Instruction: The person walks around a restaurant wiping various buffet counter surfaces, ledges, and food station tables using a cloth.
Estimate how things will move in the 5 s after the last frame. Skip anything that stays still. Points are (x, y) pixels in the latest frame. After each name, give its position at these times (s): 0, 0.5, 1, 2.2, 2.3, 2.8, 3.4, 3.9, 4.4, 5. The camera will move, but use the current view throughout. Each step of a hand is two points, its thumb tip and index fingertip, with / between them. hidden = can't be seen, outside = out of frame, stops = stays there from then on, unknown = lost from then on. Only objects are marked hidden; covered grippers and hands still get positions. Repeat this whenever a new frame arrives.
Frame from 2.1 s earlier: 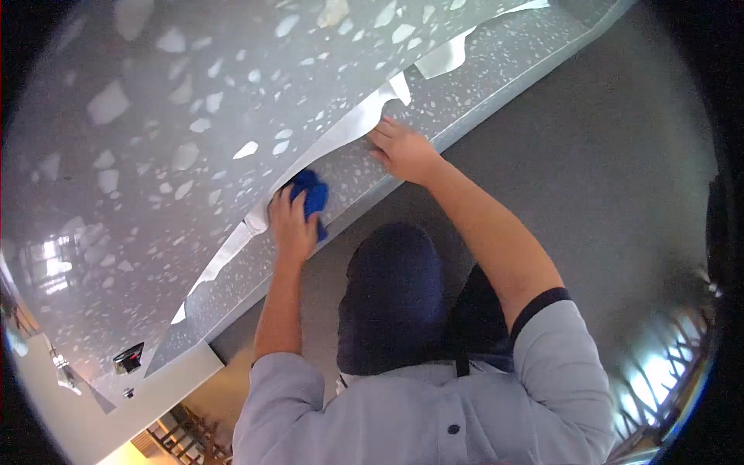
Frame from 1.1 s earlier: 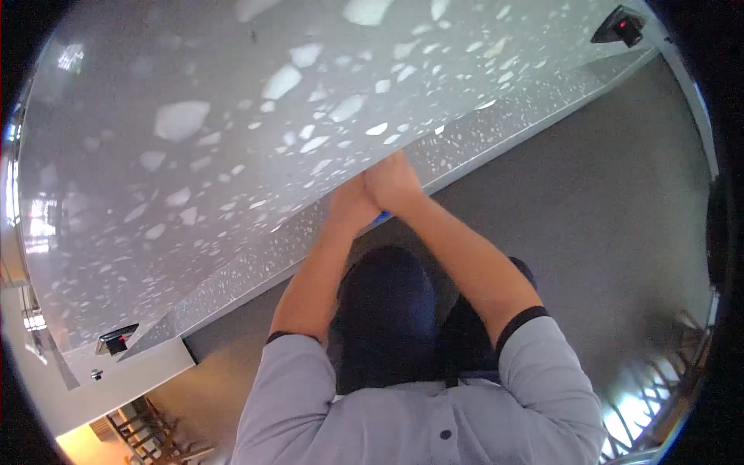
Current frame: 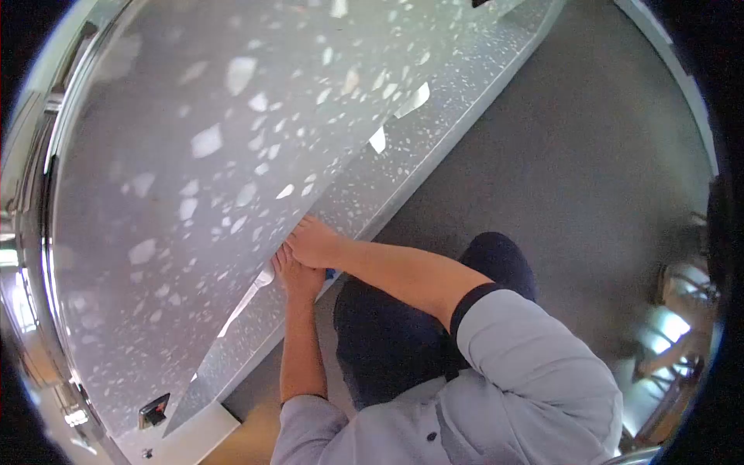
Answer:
blue cleaning cloth: (319, 266) (358, 173) (317, 227) (276, 313) (262, 323) (253, 329) (260, 301) (242, 344) (202, 370) (217, 356)
left hand: (320, 248)/(292, 228) (387, 200)/(379, 170) (334, 250)/(324, 227) (281, 334)/(282, 313) (270, 342)/(269, 323) (267, 340)/(257, 321) (275, 309)/(264, 287) (251, 359)/(242, 342) (219, 385)/(209, 373) (237, 369)/(220, 353)
right hand: (288, 247)/(283, 234) (374, 187)/(366, 169) (322, 252)/(315, 224) (312, 419)/(313, 406) (314, 419)/(315, 407) (239, 351)/(238, 333) (245, 308)/(246, 289) (230, 364)/(228, 346) (204, 394)/(196, 381) (215, 377)/(209, 362)

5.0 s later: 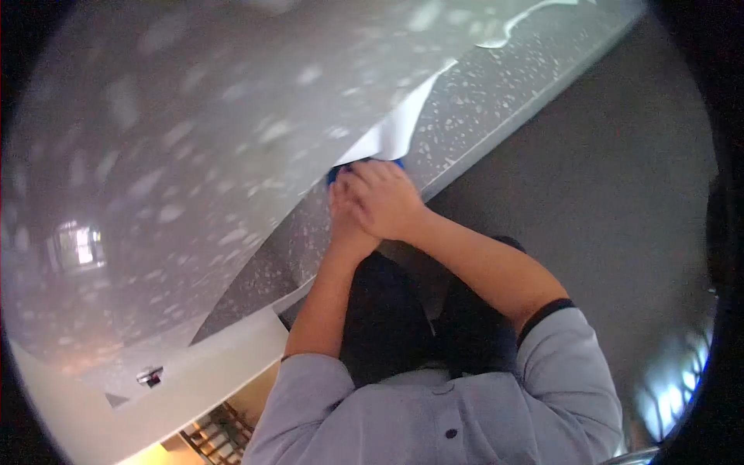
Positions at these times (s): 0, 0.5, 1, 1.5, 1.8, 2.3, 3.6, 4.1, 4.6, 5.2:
blue cleaning cloth: (364, 174) (300, 228) (328, 251) (370, 283) outside (105, 390) (36, 316) hidden (49, 346) (75, 353)
left hand: (387, 210)/(366, 172) (320, 247)/(299, 228) (356, 225)/(343, 211) (368, 286)/(357, 260) outside (113, 399)/(102, 388) unknown
right hand: (348, 212)/(346, 179) (286, 272)/(279, 250) (329, 240)/(327, 213) (343, 288)/(347, 254) outside (111, 457)/(106, 442) (75, 372)/(90, 368) unknown

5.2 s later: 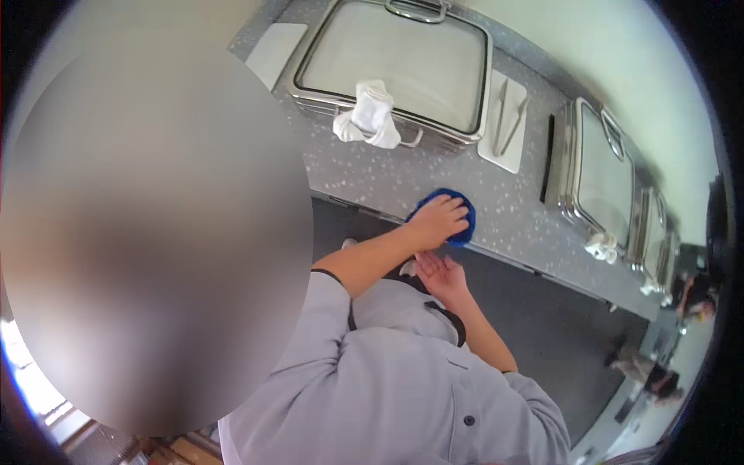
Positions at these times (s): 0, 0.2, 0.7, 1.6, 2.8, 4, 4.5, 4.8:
blue cleaning cloth: (446, 216) (443, 214) (376, 185) (288, 156) (241, 141) (273, 140) (265, 148) (261, 140)
left hand: (446, 234)/(460, 224) (434, 236)/(454, 221) (379, 207)/(384, 182) (268, 163)/(266, 143) (237, 180)/(232, 158) (253, 171)/(256, 157) (248, 169)/(249, 161) (235, 160)/(239, 152)
right hand: (447, 255)/(427, 250) (444, 254)/(423, 257) (361, 197)/(357, 175) (295, 164)/(291, 139) (242, 154)/(233, 135) (267, 152)/(263, 127) (265, 162)/(256, 138) (254, 154)/(254, 130)

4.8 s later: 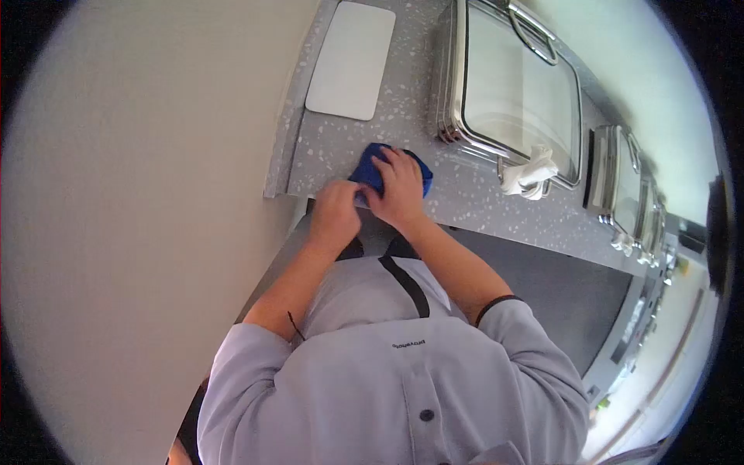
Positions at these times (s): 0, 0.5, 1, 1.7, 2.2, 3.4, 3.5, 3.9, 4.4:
blue cleaning cloth: (388, 173) (419, 184) (511, 211) (509, 214) (470, 221) (196, 310) (186, 308) (132, 281) (85, 230)
left hand: (353, 200)/(356, 188) (397, 206)/(396, 183) (491, 215)/(499, 200) (470, 267)/(475, 255) (331, 342)/(332, 336) (184, 344)/(187, 340) (156, 343)/(158, 339) (80, 350)/(81, 348) unknown
right hand: (373, 188)/(377, 160) (403, 200)/(399, 175) (504, 210)/(504, 190) (505, 215)/(512, 197) (465, 214)/(477, 199) (194, 296)/(187, 305) (183, 295)/(176, 303) (131, 276)/(126, 282) (84, 221)/(82, 224)

